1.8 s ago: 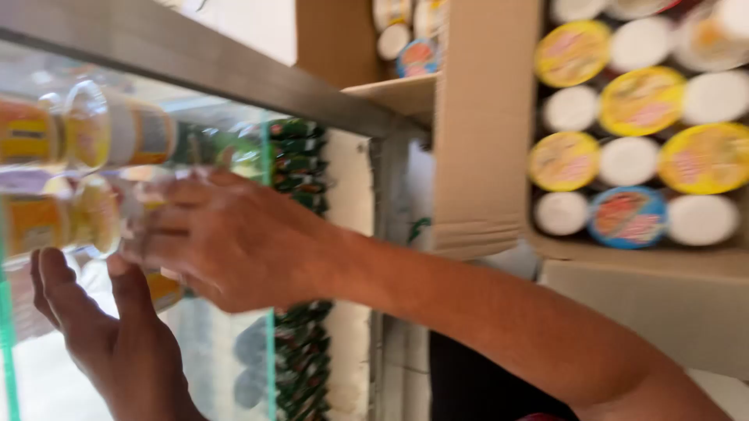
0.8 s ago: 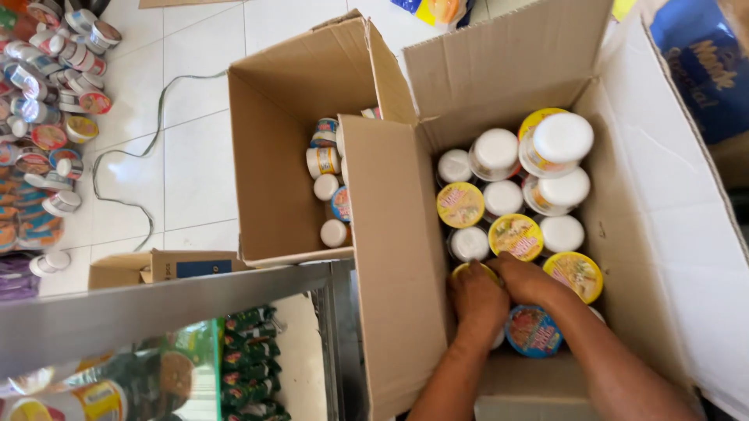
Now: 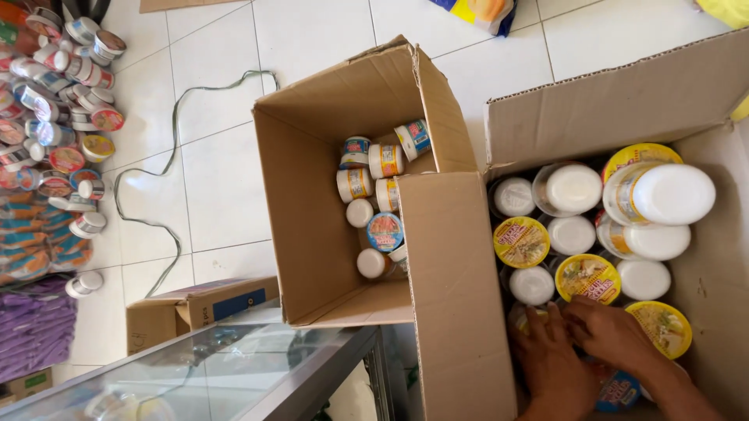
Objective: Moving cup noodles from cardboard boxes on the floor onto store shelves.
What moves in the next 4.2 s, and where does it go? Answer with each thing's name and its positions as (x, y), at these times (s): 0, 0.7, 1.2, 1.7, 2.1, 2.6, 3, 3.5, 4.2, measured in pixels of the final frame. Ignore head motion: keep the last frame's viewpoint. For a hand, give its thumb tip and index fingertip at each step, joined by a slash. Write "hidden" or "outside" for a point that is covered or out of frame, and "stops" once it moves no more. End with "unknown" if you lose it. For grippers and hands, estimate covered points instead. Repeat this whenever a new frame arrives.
yellow-lidded noodle cup: (532, 318) (564, 299) outside outside outside outside outside outside hidden
left hand: (608, 369)/(563, 314) (587, 325)/(546, 304) outside/(606, 371) outside outside outside outside outside outside
right hand: (570, 327)/(563, 312) (576, 291)/(576, 285) (687, 334)/(666, 336) outside/(672, 404) outside outside outside outside outside

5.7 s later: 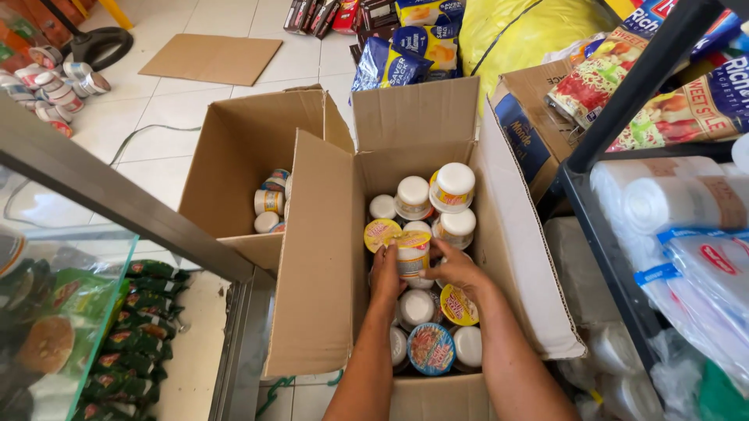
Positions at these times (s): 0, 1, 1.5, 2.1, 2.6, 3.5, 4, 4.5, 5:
yellow-lidded noodle cup: (412, 254) (428, 251) (418, 228) (44, 204) outside outside outside stops
yellow-lidded noodle cup: (459, 304) (459, 304) (459, 304) (459, 304) (459, 304) (459, 304) (459, 304) (444, 301) (435, 273)
left hand: (393, 245)/(394, 243) (389, 250)/(405, 250) (370, 257)/(372, 238) (5, 292)/outside outside outside (417, 397)/(398, 368) (426, 394)/(405, 371) (435, 303)/(427, 256)
right hand: (422, 273)/(427, 236) (421, 277)/(434, 240) (413, 271)/(425, 229) (60, 272)/(45, 212) outside (42, 310)/(36, 285) (435, 312)/(430, 277) (451, 330)/(440, 277) (425, 282)/(435, 242)

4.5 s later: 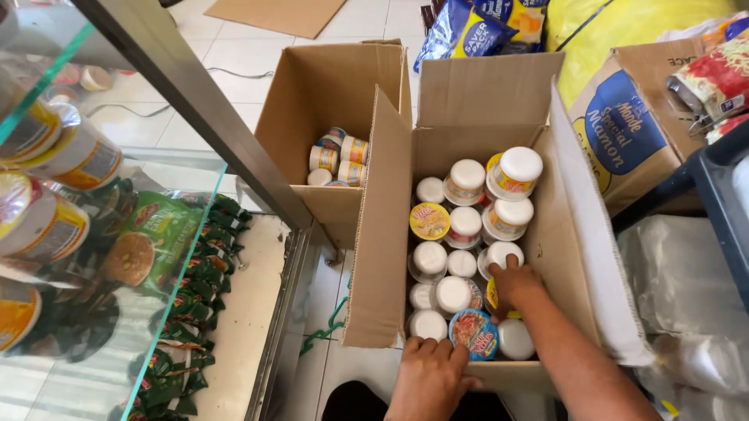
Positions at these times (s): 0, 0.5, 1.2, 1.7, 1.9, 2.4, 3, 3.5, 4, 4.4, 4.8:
yellow-lidded noodle cup: (499, 295) (500, 265) (487, 243) (377, 169) (97, 194) outside outside outside hidden hidden hidden
left hand: (478, 387)/(456, 360) (491, 295)/(487, 246) (481, 245)/(475, 249) (382, 235)/(327, 189) (168, 244)/(101, 213) outside outside outside (407, 202)/(390, 174) (434, 183)/(433, 189) (436, 213)/(425, 193)
right hand: (499, 324)/(492, 269) (481, 272)/(495, 231) (516, 235)/(499, 238) (463, 176)/(449, 156) (228, 203)/(219, 164) outside outside outside (400, 156)/(365, 139) (452, 204)/(447, 204) (432, 248)/(429, 238)

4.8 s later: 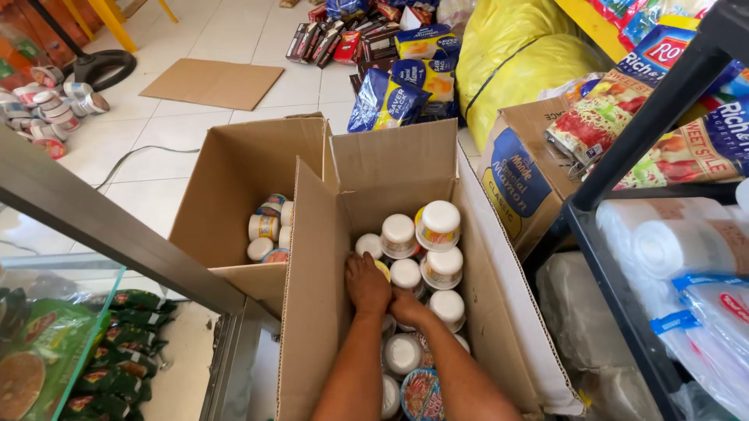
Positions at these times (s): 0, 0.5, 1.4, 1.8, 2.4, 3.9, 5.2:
yellow-lidded noodle cup: (377, 272) (376, 259) (382, 234) outside outside hidden hidden
left hand: (377, 271)/(365, 252) (361, 240)/(356, 240) (364, 254)/(350, 230) (40, 398)/outside outside (384, 265)/(392, 251) (425, 224)/(423, 218)
right hand: (379, 305)/(376, 295) (393, 287)/(390, 277) (417, 241)/(417, 221) (105, 321)/(85, 256) outside (418, 209)/(412, 196) (470, 229)/(452, 224)

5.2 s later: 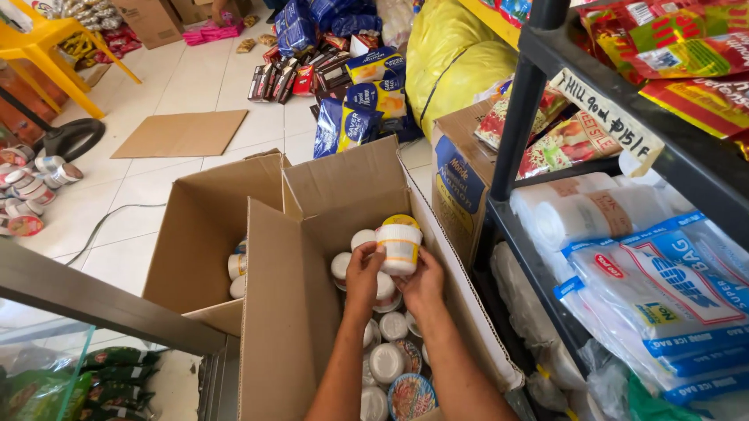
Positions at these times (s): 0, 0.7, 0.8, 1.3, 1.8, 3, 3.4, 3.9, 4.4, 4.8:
yellow-lidded noodle cup: (398, 249) (375, 249) (334, 247) outside outside outside stops
yellow-lidded noodle cup: (364, 242) (364, 242) (364, 242) (364, 242) (364, 242) hidden hidden (372, 251) (373, 245) (374, 269)
left hand: (378, 251)/(376, 245) (363, 284)/(337, 256) (321, 292)/(287, 260) (6, 419)/outside (5, 391)/outside (157, 298)/(144, 273) (355, 216)/(348, 216) (373, 235)/(361, 229) (348, 257)/(358, 258) (363, 291)/(352, 270)
right hand: (423, 248)/(407, 244) (414, 242)/(402, 235) (378, 232)/(355, 223) (57, 358)/(36, 331) (5, 365)/outside (197, 282)/(176, 264) (383, 231)/(379, 225) (386, 272)/(386, 264) (392, 247)/(378, 245) (393, 277)/(387, 255)

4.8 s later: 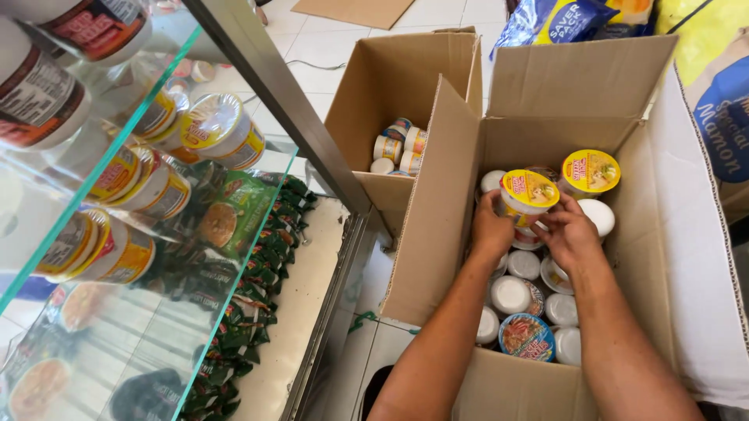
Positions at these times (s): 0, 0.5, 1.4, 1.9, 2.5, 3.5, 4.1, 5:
yellow-lidded noodle cup: (527, 199) (504, 156) (194, 176) (194, 172) (205, 190) stops
yellow-lidded noodle cup: (592, 219) (592, 219) (592, 219) (592, 219) (592, 219) (567, 223) (556, 217) (281, 258)
left hand: (508, 217)/(502, 191) (496, 227)/(455, 188) (217, 222)/(174, 200) (224, 221)/(181, 202) (400, 200)/(390, 177) (529, 200)/(543, 219) (505, 202)/(528, 210) (274, 340)/(222, 299)
right hand: (549, 215)/(550, 188) (537, 182)/(531, 136) (224, 198)/(223, 146) (226, 203)/(226, 150) (407, 185)/(398, 144) (565, 213)/(575, 225) (563, 240)/(584, 200) (326, 286)/(313, 211)

